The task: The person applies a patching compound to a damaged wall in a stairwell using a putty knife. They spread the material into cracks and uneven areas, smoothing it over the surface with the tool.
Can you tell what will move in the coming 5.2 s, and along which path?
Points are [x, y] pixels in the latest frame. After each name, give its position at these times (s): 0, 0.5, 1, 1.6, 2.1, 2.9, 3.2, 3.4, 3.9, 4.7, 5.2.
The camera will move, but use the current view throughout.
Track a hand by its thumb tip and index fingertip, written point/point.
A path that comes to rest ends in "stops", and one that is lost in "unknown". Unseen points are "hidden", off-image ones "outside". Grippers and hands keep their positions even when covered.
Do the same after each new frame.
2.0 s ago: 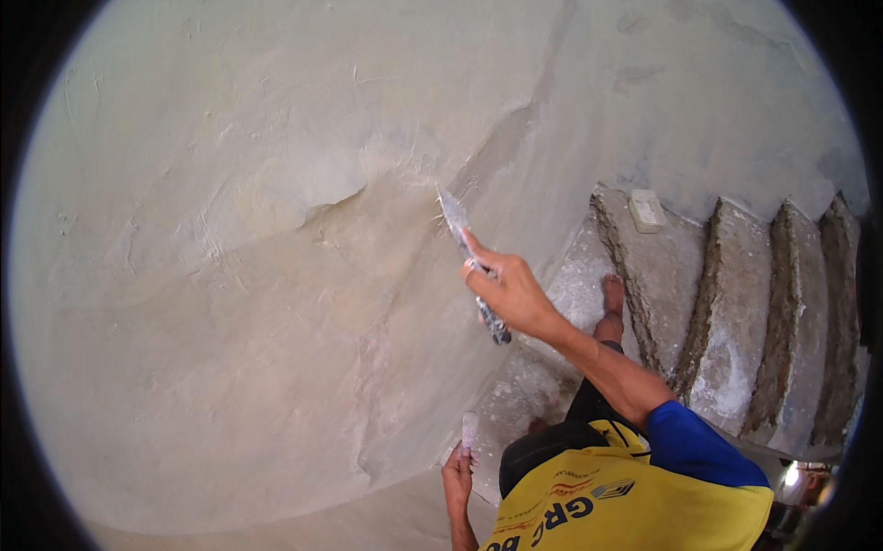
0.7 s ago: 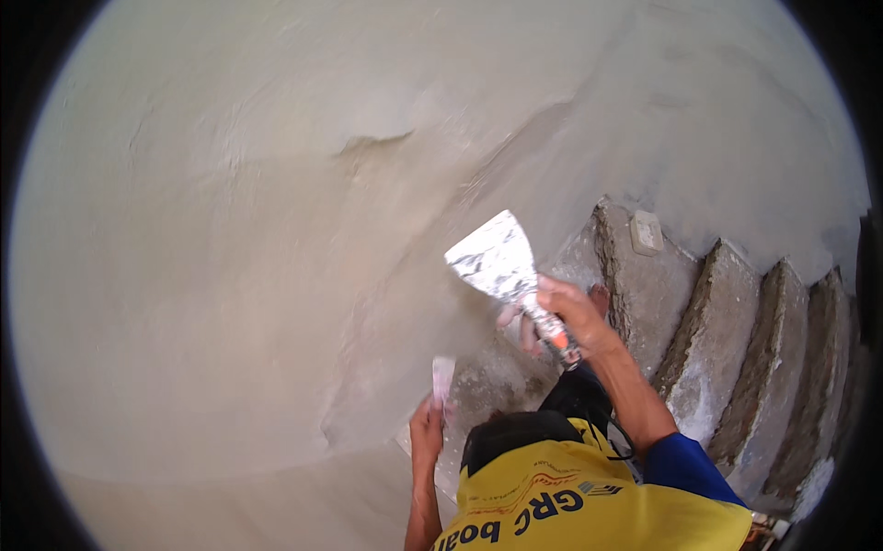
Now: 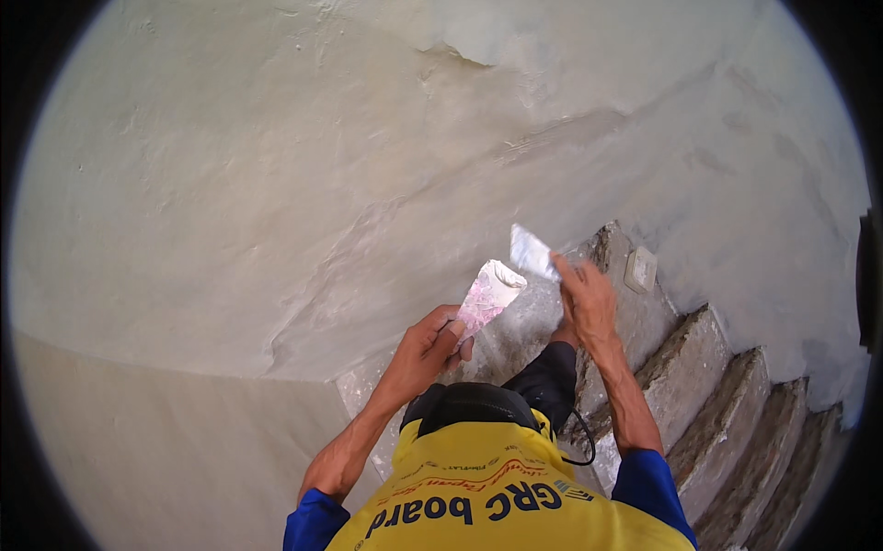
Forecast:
wide putty knife with black and orange handle: [546, 264] [538, 291] [566, 211] [584, 166] [600, 190] [604, 159] [593, 194] [573, 191] [614, 156] [602, 167] [553, 272]
narrow pink-stained putty knife: [476, 311] [477, 305] [450, 322] [441, 325] [443, 329] [440, 336] [441, 331] [440, 331] [437, 334] [438, 338] [484, 296]
left hand: [460, 322]/[475, 320] [459, 320]/[472, 317] [442, 329]/[453, 328] [435, 332]/[445, 330] [436, 337]/[446, 333] [436, 342]/[444, 340] [434, 339]/[443, 338] [432, 339]/[441, 338] [432, 340]/[441, 340] [434, 344]/[442, 346] [469, 309]/[481, 308]
right hand: [563, 283]/[556, 253] [542, 296]/[540, 281] [569, 207]/[566, 214] [595, 146]/[581, 159] [614, 181]/[604, 187] [619, 140]/[601, 149] [609, 178]/[595, 177] [582, 180]/[570, 187] [630, 152]/[611, 155] [613, 156]/[597, 160] [573, 288]/[560, 270]

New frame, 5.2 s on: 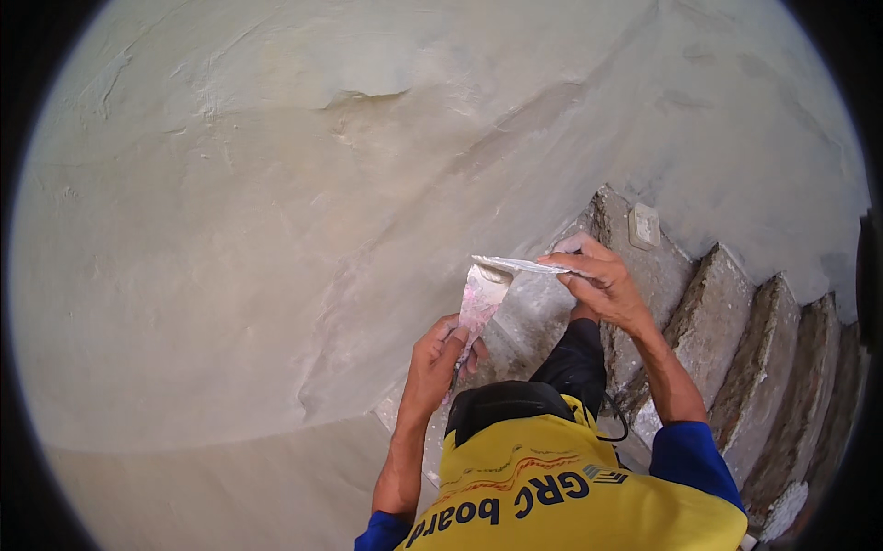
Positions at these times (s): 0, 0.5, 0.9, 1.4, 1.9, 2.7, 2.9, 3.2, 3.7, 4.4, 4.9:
wide putty knife with black and orange handle: [541, 269] [543, 258] [577, 209] [588, 123] [639, 70] [606, 120] [587, 167] [565, 149] [561, 162] [529, 172] [578, 123]
narrow pink-stained putty knife: [477, 310] [481, 305] [471, 310] [459, 329] [464, 326] [453, 332] [458, 329] [461, 324] [462, 322] [454, 326] [464, 310]
left hand: [464, 328]/[477, 323] [464, 324]/[477, 319] [460, 322]/[471, 317] [452, 338]/[461, 335] [458, 335]/[466, 333] [449, 342]/[456, 340] [454, 338]/[461, 336] [455, 335]/[462, 333] [457, 334]/[464, 336] [451, 334]/[458, 332] [460, 326]/[467, 321]
right hand: [568, 279]/[548, 265] [562, 274]/[545, 251] [583, 215]/[574, 205] [595, 113]/[587, 123] [654, 72]/[632, 65] [610, 145]/[612, 117] [591, 185]/[594, 154] [564, 169]/[571, 136] [558, 177]/[565, 147] [523, 192]/[538, 156] [576, 150]/[584, 112]

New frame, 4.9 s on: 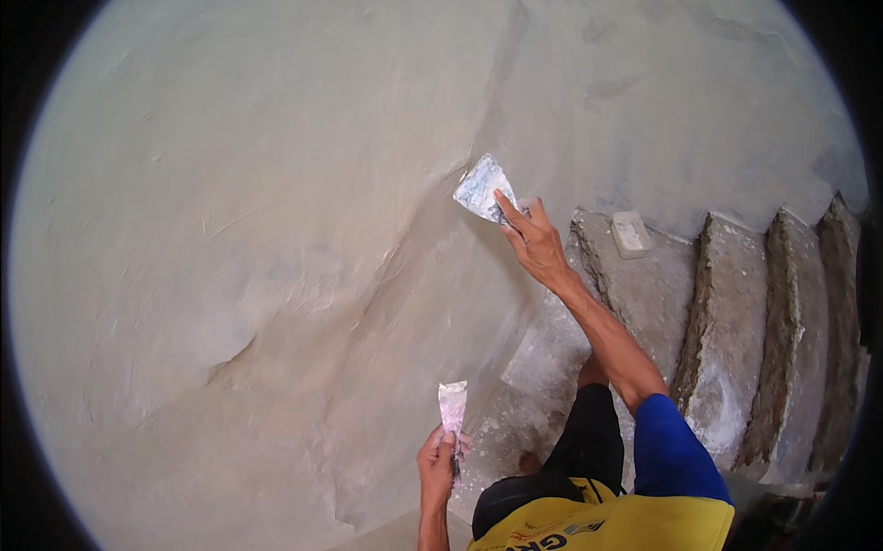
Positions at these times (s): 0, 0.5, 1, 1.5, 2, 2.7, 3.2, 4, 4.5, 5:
wide putty knife with black and orange handle: [498, 205] [495, 245] [479, 247] [503, 198] [451, 286] [462, 262] [498, 222] [499, 322] [506, 357] [519, 181]
narrow pink-stained putty knife: [453, 417] [450, 422] [449, 423] [448, 426] [446, 423] [444, 417] [440, 416] [438, 402] [444, 401] [450, 404]
left hand: [451, 433]/[460, 424] [449, 436]/[457, 430] [448, 436]/[456, 428] [447, 436]/[455, 430] [445, 435]/[453, 427] [444, 431]/[451, 420] [440, 429]/[448, 420] [437, 420]/[444, 405] [444, 420]/[452, 408] [451, 415]/[459, 412]
right hand: [508, 231]/[498, 194] [498, 266]/[492, 230] [486, 271]/[480, 232] [497, 204]/[500, 182] [454, 311]/[450, 266] [468, 294]/[459, 250] [495, 249]/[496, 209] [525, 337]/[498, 311] [535, 366]/[499, 352] [523, 201]/[521, 167]

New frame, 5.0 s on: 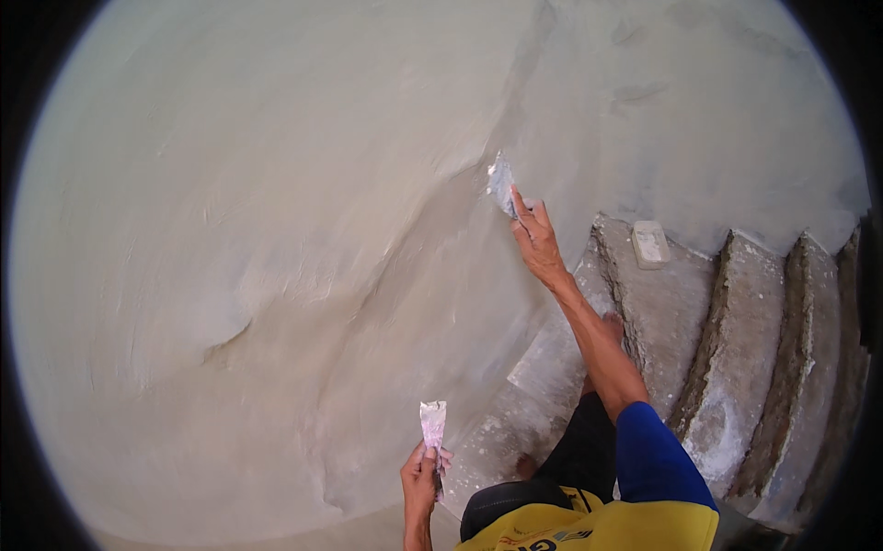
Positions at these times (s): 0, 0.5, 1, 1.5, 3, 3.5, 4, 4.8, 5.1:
wide putty knife with black and orange handle: [512, 202] [515, 239] [527, 183] [490, 262] [496, 207] [428, 270] [543, 290] [531, 369] [545, 278]
narrow pink-stained putty knife: [433, 435] [443, 426] [437, 435] [441, 435] [452, 433] [461, 429] [448, 385] [456, 363] [441, 379]
left hand: [433, 448]/[442, 443] [443, 439]/[451, 434] [437, 445]/[446, 439] [439, 444]/[449, 438] [450, 443]/[460, 439] [457, 440]/[468, 437] [444, 401]/[456, 388] [433, 394]/[449, 366] [437, 403]/[440, 380]
right hand: [516, 225]/[514, 188] [522, 255]/[520, 222] [520, 181]/[524, 169] [484, 257]/[488, 232] [488, 206]/[498, 184] [421, 278]/[446, 241] [553, 301]/[542, 315] [542, 364]/[535, 378] [554, 294]/[545, 300]

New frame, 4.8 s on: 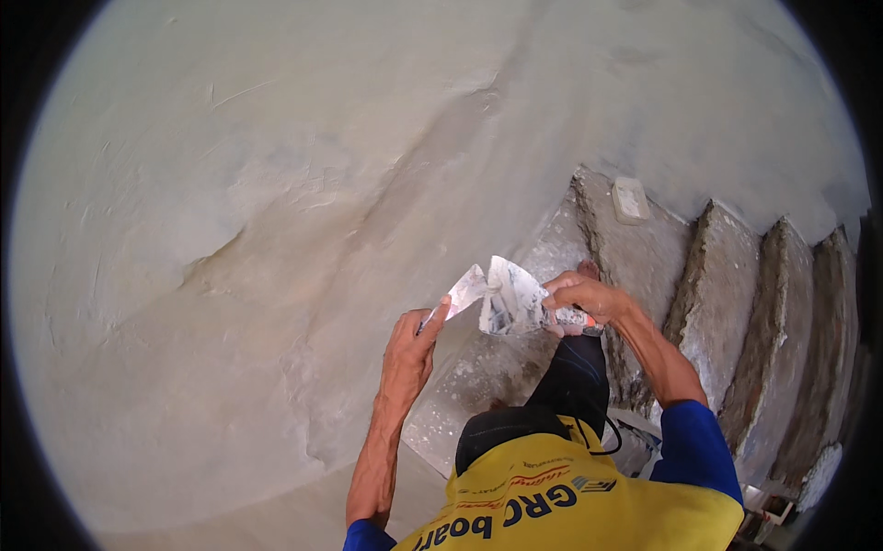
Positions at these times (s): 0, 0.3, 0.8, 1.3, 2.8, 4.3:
wide putty knife with black and orange handle: [535, 306] [549, 215] [496, 139] [538, 136] [489, 165] [474, 192]
narrow pink-stained putty knife: [455, 299] [433, 319] [440, 363] [446, 368] [440, 380] [441, 389]
left hand: [430, 334]/[451, 302] [429, 345]/[432, 320] [440, 381]/[439, 366] [445, 384]/[443, 370] [439, 397]/[441, 384] [440, 402]/[441, 390]
right hand: [547, 300]/[538, 315] [558, 231]/[547, 237] [491, 165]/[504, 125] [534, 123]/[521, 130] [483, 168]/[483, 143] [480, 225]/[480, 177]

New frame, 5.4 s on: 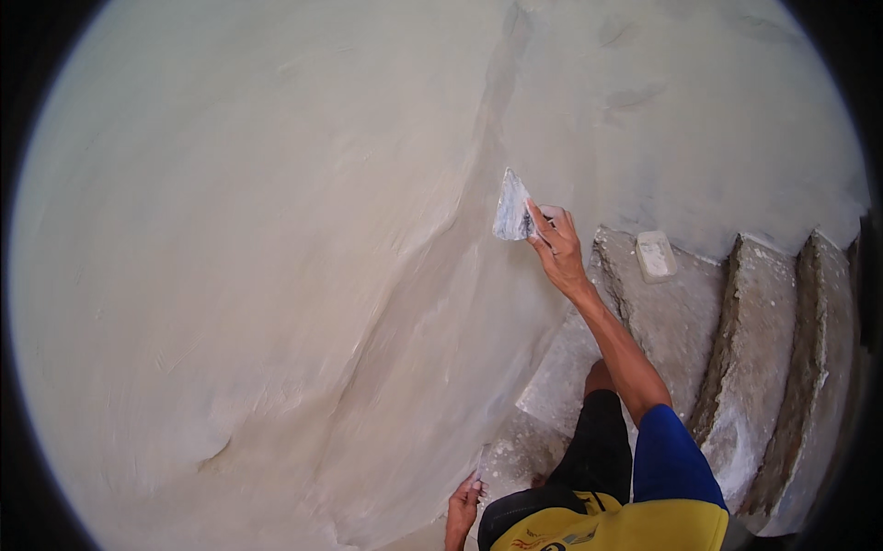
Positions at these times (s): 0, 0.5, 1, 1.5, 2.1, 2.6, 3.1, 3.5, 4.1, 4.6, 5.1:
wide putty knife with black and orange handle: [524, 219] [523, 220] [525, 208] [519, 293] [509, 178] [553, 221] [499, 247] [543, 187] [531, 202] [529, 285] [480, 308]
narrow pink-stained putty knife: [477, 470] [491, 458] [486, 476] [479, 476] [483, 473] [483, 462] [479, 473] [484, 467] [481, 467] [480, 471] [476, 479]
right hand: [529, 238]/[525, 201] [530, 244]/[524, 205] [517, 206]/[520, 188] [506, 286]/[512, 245] [522, 199]/[506, 165] [546, 222]/[547, 188] [501, 268]/[503, 223] [533, 196]/[532, 172] [529, 207]/[533, 178] [519, 286]/[518, 253] [471, 319]/[477, 280]

